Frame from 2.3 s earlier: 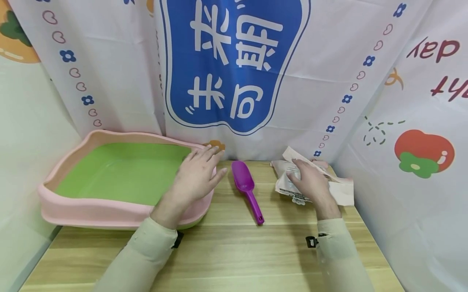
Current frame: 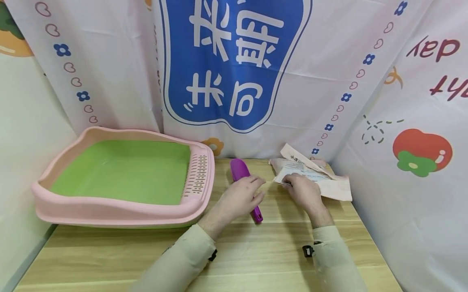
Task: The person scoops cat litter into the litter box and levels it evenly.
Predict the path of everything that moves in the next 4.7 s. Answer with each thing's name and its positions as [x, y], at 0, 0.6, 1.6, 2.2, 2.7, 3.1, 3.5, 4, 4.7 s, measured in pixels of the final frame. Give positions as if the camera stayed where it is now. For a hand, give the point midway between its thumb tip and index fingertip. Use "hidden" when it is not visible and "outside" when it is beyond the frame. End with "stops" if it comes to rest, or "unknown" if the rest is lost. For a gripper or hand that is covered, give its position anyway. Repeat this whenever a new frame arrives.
bag of green cat litter: [305, 174] [303, 175] [298, 175] stops
left hand: [259, 187] [264, 185] [261, 178] [260, 177] [261, 176] [263, 177] [268, 178] [274, 179] [277, 179]
right hand: [277, 184] [272, 186] [284, 187] [300, 186] [301, 187] [298, 187] [295, 187] stops

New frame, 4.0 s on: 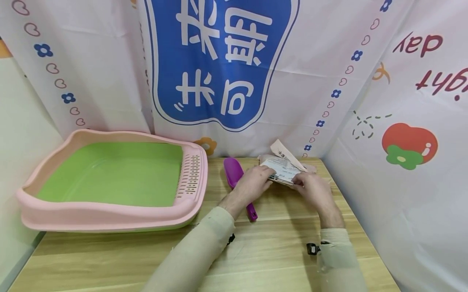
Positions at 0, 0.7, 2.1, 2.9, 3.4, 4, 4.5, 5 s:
black and white bag clip: [281, 180] [281, 181] [280, 184] [279, 206] [279, 220] [277, 223] [275, 224] [270, 221]
left hand: [267, 177] [270, 177] [262, 182] [269, 205] [268, 217] [266, 220] [268, 221] [269, 197]

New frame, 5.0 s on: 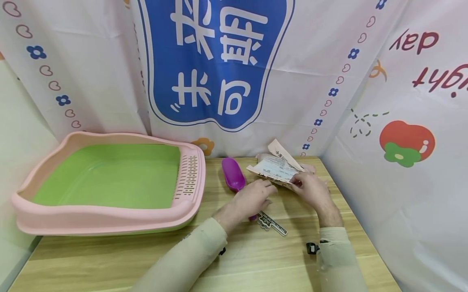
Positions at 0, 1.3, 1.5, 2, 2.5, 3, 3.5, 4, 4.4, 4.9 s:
left hand: [268, 197] [256, 177] [255, 178] [255, 177] [254, 178] [254, 178] [256, 174] [267, 168] [265, 170] [264, 171]
right hand: [283, 186] [280, 187] [281, 185] [281, 182] [283, 177] [287, 176] [289, 173] [287, 170] [283, 171] [280, 173]

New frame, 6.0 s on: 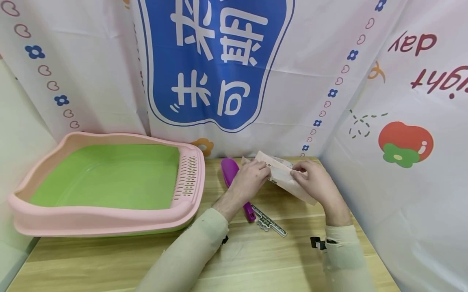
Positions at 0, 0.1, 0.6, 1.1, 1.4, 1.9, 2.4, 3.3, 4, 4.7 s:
purple plastic scoop: [232, 178] [232, 178] [232, 178] [232, 178] [232, 178] [232, 178] [232, 178] [232, 178] [238, 183] [227, 187]
bag of green cat litter: [283, 174] [283, 174] [284, 174] [285, 165] [284, 167] [273, 167] stops
left hand: [263, 176] [263, 177] [263, 176] [261, 175] [258, 178] [243, 175] [236, 182] [236, 201] [244, 214] [232, 211]
right hand: [285, 171] [286, 172] [289, 185] [302, 152] [302, 150] [285, 153] [281, 151] stops

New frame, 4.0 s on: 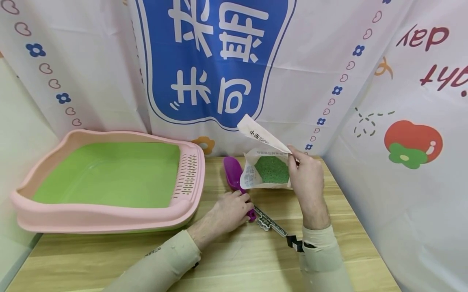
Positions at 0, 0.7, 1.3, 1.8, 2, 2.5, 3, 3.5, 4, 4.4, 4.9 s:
purple plastic scoop: [237, 182] [226, 187] [230, 184] [230, 183] [228, 182] [224, 180] [224, 179] [223, 168] [222, 166] [220, 162] [230, 168]
left hand: [244, 213] [232, 210] [232, 213] [236, 204] [236, 202] [231, 199] [225, 185] [218, 175] [212, 175] [209, 172] [212, 180]

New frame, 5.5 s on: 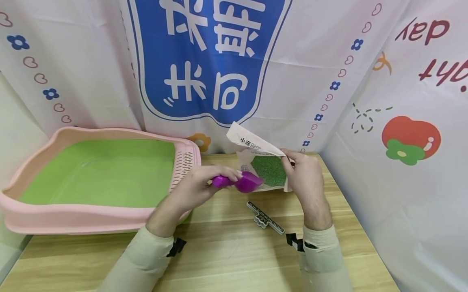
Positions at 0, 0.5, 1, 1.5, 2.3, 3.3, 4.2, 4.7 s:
purple plastic scoop: [240, 182] [241, 188] [244, 186] [246, 184] [249, 182] [250, 177] [254, 180] [254, 178]
left hand: [227, 183] [232, 186] [235, 188] [236, 186] [243, 185] [239, 180] [245, 181] [243, 182]

